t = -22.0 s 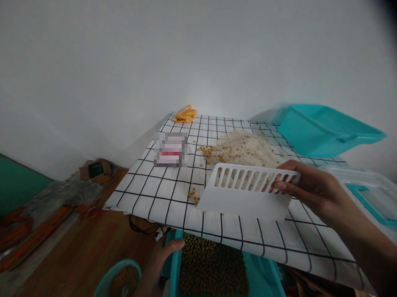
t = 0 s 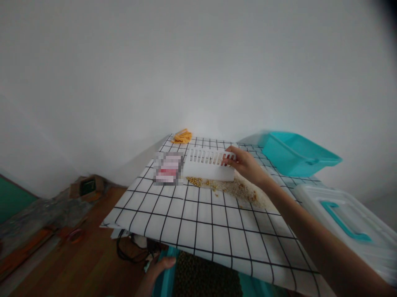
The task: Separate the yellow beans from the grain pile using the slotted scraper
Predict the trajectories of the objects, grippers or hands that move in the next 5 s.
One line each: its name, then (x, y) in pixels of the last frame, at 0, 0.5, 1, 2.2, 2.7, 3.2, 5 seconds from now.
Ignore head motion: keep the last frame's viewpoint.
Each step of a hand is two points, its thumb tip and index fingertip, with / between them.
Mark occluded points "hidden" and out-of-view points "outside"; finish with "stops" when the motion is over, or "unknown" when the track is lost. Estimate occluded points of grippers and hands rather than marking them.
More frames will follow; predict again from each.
white slotted scraper: (209, 164) (215, 173) (278, 200) (225, 230) (231, 198) (226, 190) (221, 204)
teal bin of green and yellow beans: (211, 276) (214, 280) (218, 285) (205, 286) (208, 287) (207, 287) hidden
small batch of yellow beans: (200, 182) (199, 195) (204, 196) (204, 196) (200, 197) (197, 197) (194, 219)
right hand: (220, 159)/(224, 159) (233, 166)/(234, 167) (306, 207)/(304, 205) (251, 218)/(249, 222) (247, 201)/(249, 201) (242, 190)/(244, 190) (240, 197)/(241, 199)

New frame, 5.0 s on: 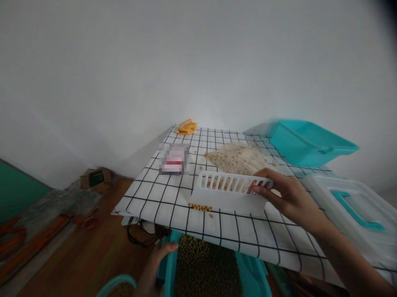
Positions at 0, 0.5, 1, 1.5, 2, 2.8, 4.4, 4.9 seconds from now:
white slotted scraper: (230, 192) (232, 203) (268, 184) (252, 177) (241, 181) (252, 190) (283, 202) (281, 204)
teal bin of green and yellow beans: hidden hidden hidden (217, 266) (218, 267) (220, 268) (228, 274) (226, 274)
small batch of yellow beans: (201, 207) (202, 220) hidden hidden hidden hidden hidden hidden
right hand: (250, 186)/(250, 188) (254, 196)/(253, 199) (292, 186)/(290, 186) (273, 175)/(274, 175) (264, 179)/(264, 180) (275, 188)/(276, 189) (312, 202)/(306, 200) (310, 205)/(303, 204)

